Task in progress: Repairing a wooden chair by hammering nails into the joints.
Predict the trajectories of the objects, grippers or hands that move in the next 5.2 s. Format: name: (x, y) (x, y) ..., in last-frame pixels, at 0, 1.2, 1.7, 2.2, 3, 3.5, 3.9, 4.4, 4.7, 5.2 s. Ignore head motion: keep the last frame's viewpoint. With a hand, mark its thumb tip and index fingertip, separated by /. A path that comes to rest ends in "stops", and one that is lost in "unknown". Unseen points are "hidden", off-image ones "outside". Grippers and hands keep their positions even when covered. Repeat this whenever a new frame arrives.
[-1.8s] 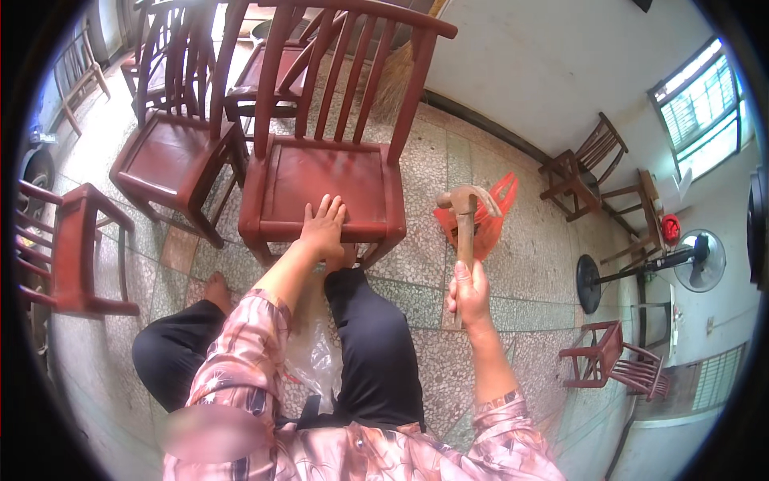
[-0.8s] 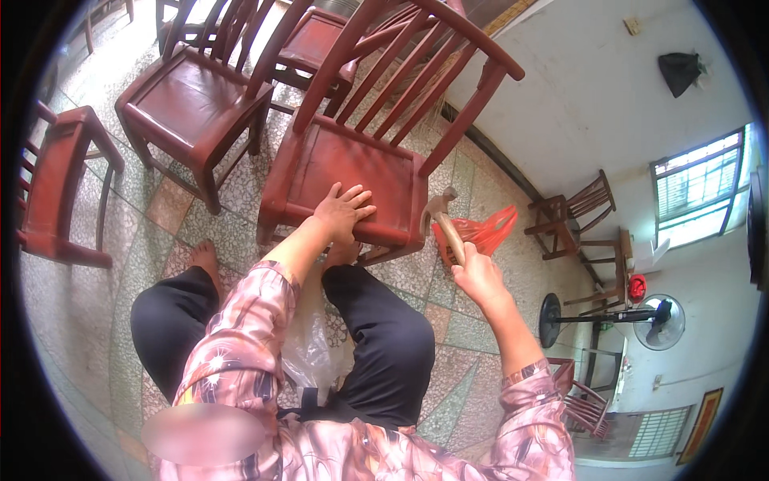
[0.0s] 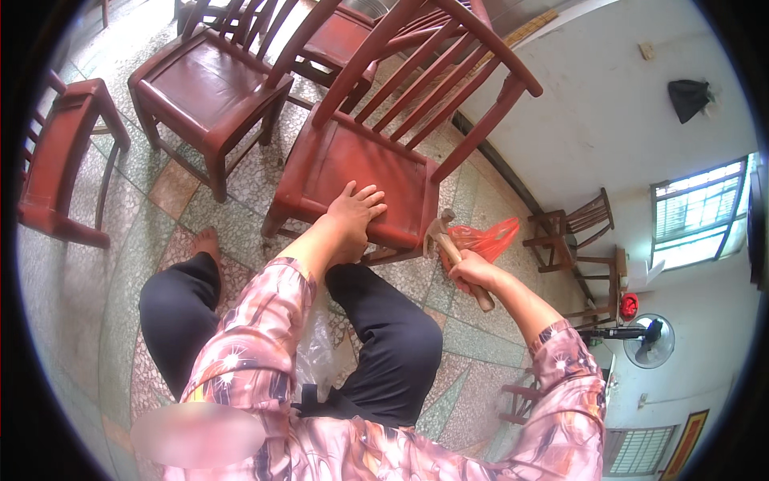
claw hammer with wooden handle: (449, 249) (430, 228) (431, 219) (445, 225) (443, 207) (446, 208) (446, 209) (443, 207) (458, 205) (469, 213)
left hand: (360, 239)/(383, 208) (335, 232)/(362, 196) (331, 227)/(355, 184) (328, 234)/(351, 187) (340, 227)/(362, 183) (303, 176)/(285, 146) (300, 180)/(282, 149) (298, 176)/(281, 146) (303, 179)/(286, 147) (306, 179)/(289, 146)
right hand: (450, 274)/(457, 277) (453, 203)/(447, 205) (438, 171)/(438, 184) (450, 187)/(447, 199) (450, 158)/(448, 170) (450, 161)/(450, 173) (456, 161)/(452, 170) (456, 162)/(451, 165) (500, 162)/(498, 167) (526, 191)/(527, 198)

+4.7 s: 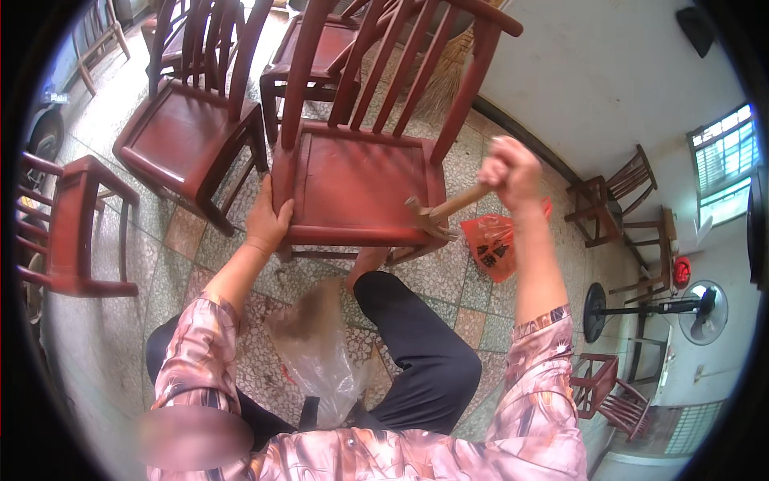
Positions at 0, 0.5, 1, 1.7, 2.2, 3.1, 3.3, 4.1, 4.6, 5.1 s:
claw hammer with wooden handle: (455, 203) (476, 207) (483, 213) (462, 195) (484, 201) (472, 216) (487, 262) (463, 219) (490, 236) (481, 269)
red wooden slat-back chair: (364, 144) (370, 143) (366, 143) (364, 146) (375, 144) (374, 145) (390, 167) (390, 163) (397, 173) (390, 168)
left hand: (290, 202)/(266, 174) (293, 201)/(270, 172) (290, 200)/(266, 173) (297, 202)/(272, 181) (301, 204)/(277, 178) (304, 204)/(279, 180) (307, 219)/(283, 191) (324, 176)/(294, 171) (328, 184)/(297, 178) (322, 181)/(292, 177)
right hand: (497, 141)/(496, 148) (541, 170)/(543, 178) (558, 198)/(555, 215) (495, 139)/(491, 145) (533, 154)/(528, 160) (500, 184)/(497, 188) (545, 234)/(541, 240) (452, 162)/(446, 171) (521, 185)/(514, 191) (497, 309)/(494, 309)

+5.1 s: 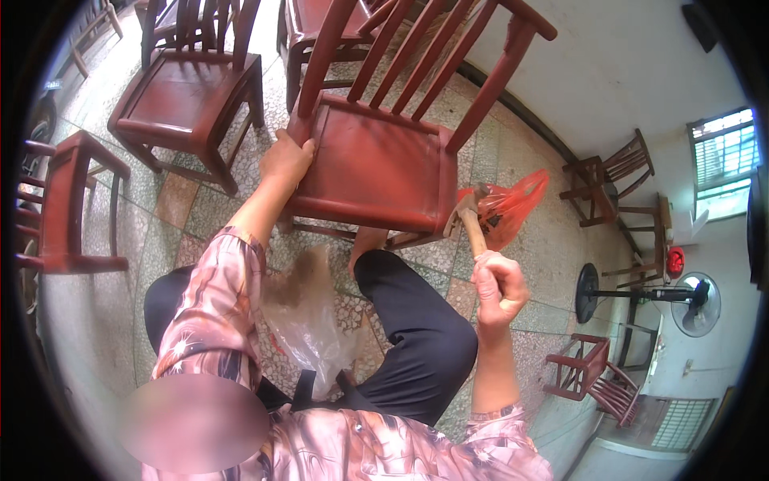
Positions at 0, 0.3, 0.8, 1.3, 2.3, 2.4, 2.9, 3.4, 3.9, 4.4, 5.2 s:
claw hammer with wooden handle: (473, 230) (473, 237) (469, 254) (500, 229) (474, 236) (489, 257) (495, 306) (467, 276) (462, 279) (477, 276) (464, 291)
left hand: (311, 141)/(281, 138) (313, 143)/(284, 139) (316, 146)/(289, 139) (317, 142)/(289, 135) (319, 142)/(291, 134) (322, 139)/(294, 131) (310, 141)/(284, 131) (303, 143)/(273, 120) (306, 145)/(277, 122) (302, 145)/(274, 127) (309, 149)/(284, 124)
right hand: (490, 272)/(487, 272) (490, 277)/(498, 245) (460, 279)/(466, 285) (478, 255)/(478, 258) (480, 250)/(483, 269) (492, 268)/(494, 286) (478, 322)/(478, 325) (455, 281)/(448, 290) (448, 300)/(463, 293) (476, 298)/(488, 292) (450, 308)/(451, 311)

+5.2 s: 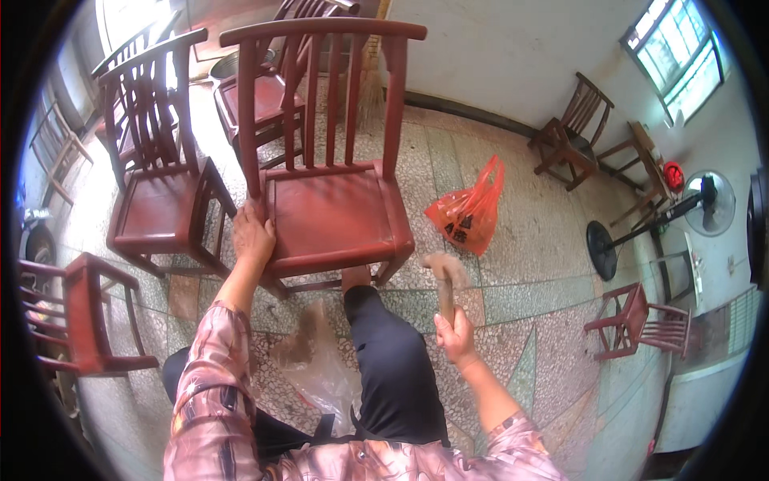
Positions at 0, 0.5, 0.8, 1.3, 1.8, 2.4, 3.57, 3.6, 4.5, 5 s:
claw hammer with wooden handle: (446, 296) (439, 281) (431, 276) (461, 279) (437, 279) (444, 266) (467, 266) (463, 267) (444, 263) (441, 268)
left hand: (272, 224)/(246, 211) (415, 245)/(398, 207) (416, 238)/(406, 207) (419, 244)/(403, 203) (418, 244)/(402, 203) (426, 239)/(406, 198) (411, 255)/(392, 204) (411, 253)/(392, 202) (399, 259)/(394, 209) (395, 258)/(381, 213)
right hand: (436, 315)/(442, 318) (429, 299)/(429, 304) (422, 297)/(427, 299) (436, 301)/(440, 299) (427, 299)/(436, 293) (435, 290)/(441, 285) (449, 286)/(443, 288) (452, 288)/(445, 290) (447, 275)/(440, 289) (441, 288)/(448, 282)

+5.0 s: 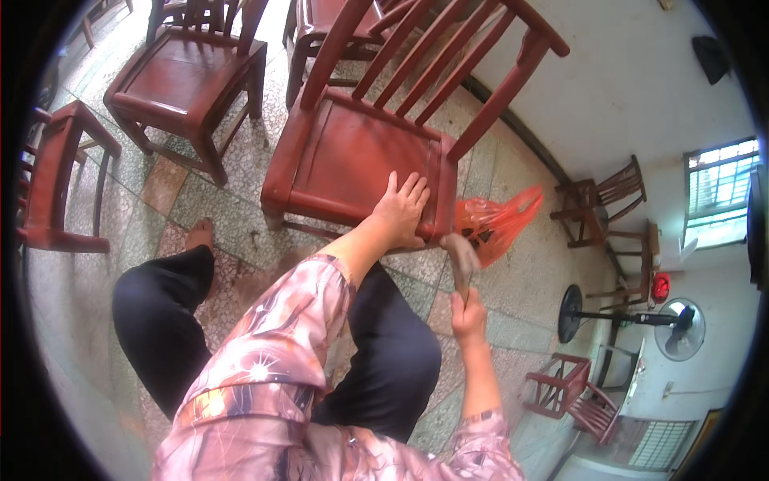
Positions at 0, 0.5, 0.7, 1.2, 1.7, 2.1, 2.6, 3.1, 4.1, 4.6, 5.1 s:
claw hammer with wooden handle: (461, 274) (458, 287) (448, 278) (464, 273) (468, 265) (475, 278) (466, 272) (492, 273) (542, 237) (489, 258) (484, 274)
right hand: (453, 293)/(461, 290) (453, 313)/(463, 306) (445, 298)/(456, 291) (452, 291)/(451, 297) (471, 289)/(466, 291) (464, 297)/(458, 299) (451, 290)/(455, 292) (498, 289)/(481, 294) (534, 242)/(521, 257) (485, 269)/(479, 284) (470, 297)/(489, 294)

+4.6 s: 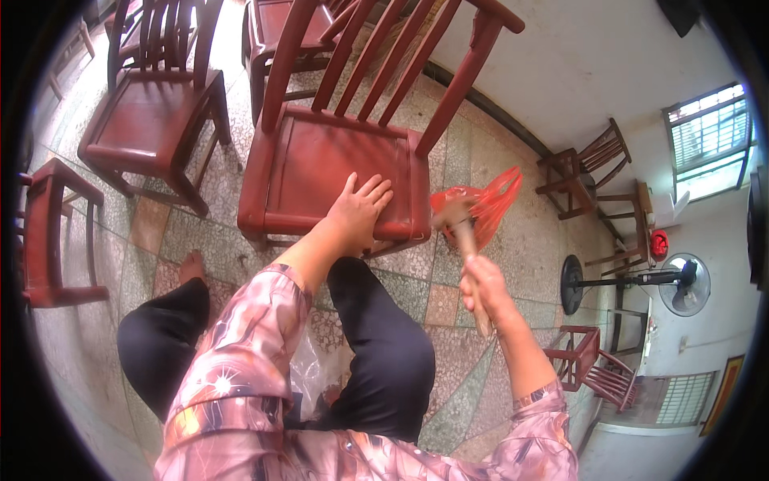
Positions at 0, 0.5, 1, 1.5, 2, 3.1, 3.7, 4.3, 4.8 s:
claw hammer with wooden handle: (467, 248) (465, 264) (453, 260) (435, 251) (414, 268) (421, 277) (411, 289) (395, 313) (407, 331)
red wooden slat-back chair: (341, 137) (341, 136) (341, 136) (343, 135) (343, 137) (343, 139) (345, 145) (358, 154) (361, 161)
right hand: (464, 260)/(461, 275) (455, 289)/(474, 283) (438, 270)/(445, 275) (424, 270)/(436, 267) (440, 279)/(438, 268) (436, 310)/(431, 311) (427, 320)/(426, 322) (397, 339)/(405, 340) (429, 374)/(427, 366)

